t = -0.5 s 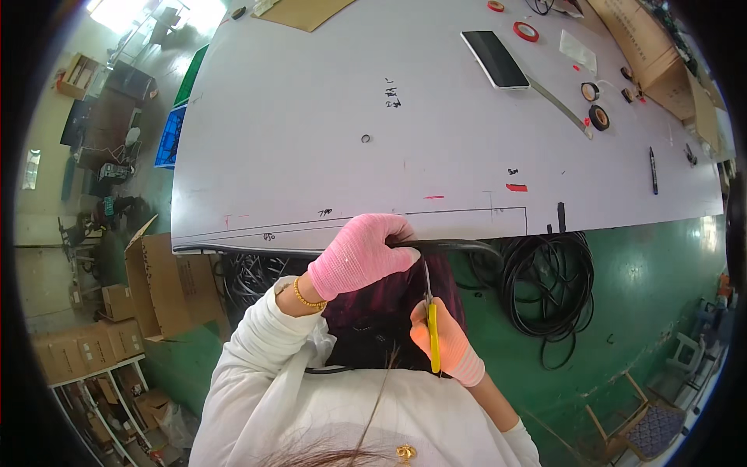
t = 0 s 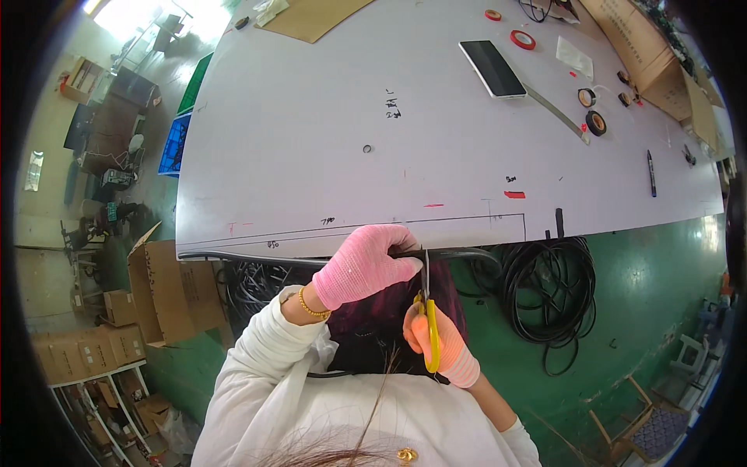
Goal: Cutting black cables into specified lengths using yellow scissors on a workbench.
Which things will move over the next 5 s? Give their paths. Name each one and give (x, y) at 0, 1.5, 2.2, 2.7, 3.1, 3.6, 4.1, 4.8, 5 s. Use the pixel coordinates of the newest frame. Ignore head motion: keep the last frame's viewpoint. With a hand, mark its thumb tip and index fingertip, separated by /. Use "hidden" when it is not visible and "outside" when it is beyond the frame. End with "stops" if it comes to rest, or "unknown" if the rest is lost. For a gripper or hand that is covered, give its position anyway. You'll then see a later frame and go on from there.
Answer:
yellow-handled scissors: (428, 312) (463, 284) (321, 256) (307, 233) (294, 222) (295, 221) (324, 251) (438, 218) (435, 223)
long black cable: (465, 252) (441, 255) (230, 238) (241, 232) (239, 230) (240, 229) (242, 243) (302, 237) (304, 241)
left hand: (410, 264)/(407, 258) (223, 260)/(199, 228) (183, 243)/(190, 227) (218, 215)/(217, 230) (212, 213)/(216, 228) (212, 213)/(215, 225) (214, 216)/(208, 226) (202, 219)/(197, 229) (200, 222)/(195, 232)
right hand: (414, 320)/(409, 321) (428, 276)/(435, 259) (320, 250)/(298, 237) (311, 236)/(296, 228) (294, 231)/(283, 220) (294, 230)/(285, 218) (316, 264)/(325, 251) (436, 234)/(448, 233) (432, 236)/(449, 230)

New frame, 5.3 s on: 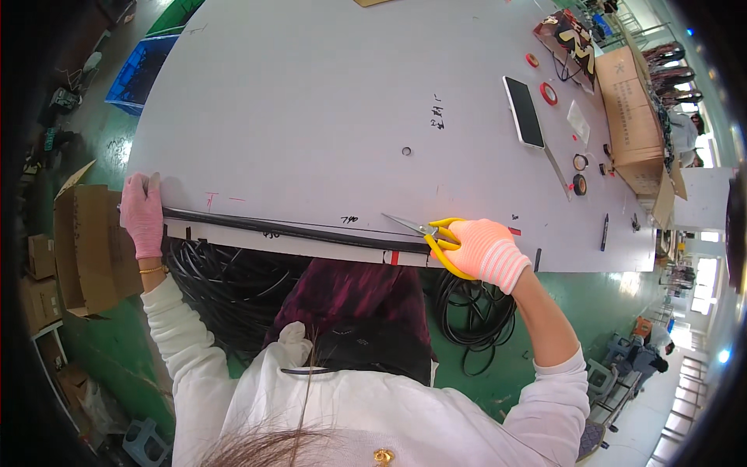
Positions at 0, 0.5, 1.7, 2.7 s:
yellow-handled scissors: (433, 235) (427, 228) (479, 316) (424, 328)
long black cable: (296, 230) (313, 230) (316, 261) (330, 293)
left hand: (153, 177)/(145, 187) (301, 217)/(307, 196) (414, 266)/(409, 254) (436, 293)/(429, 284)
right hand: (439, 247)/(452, 243) (433, 243)/(446, 232) (469, 311)/(458, 311) (404, 339)/(402, 338)

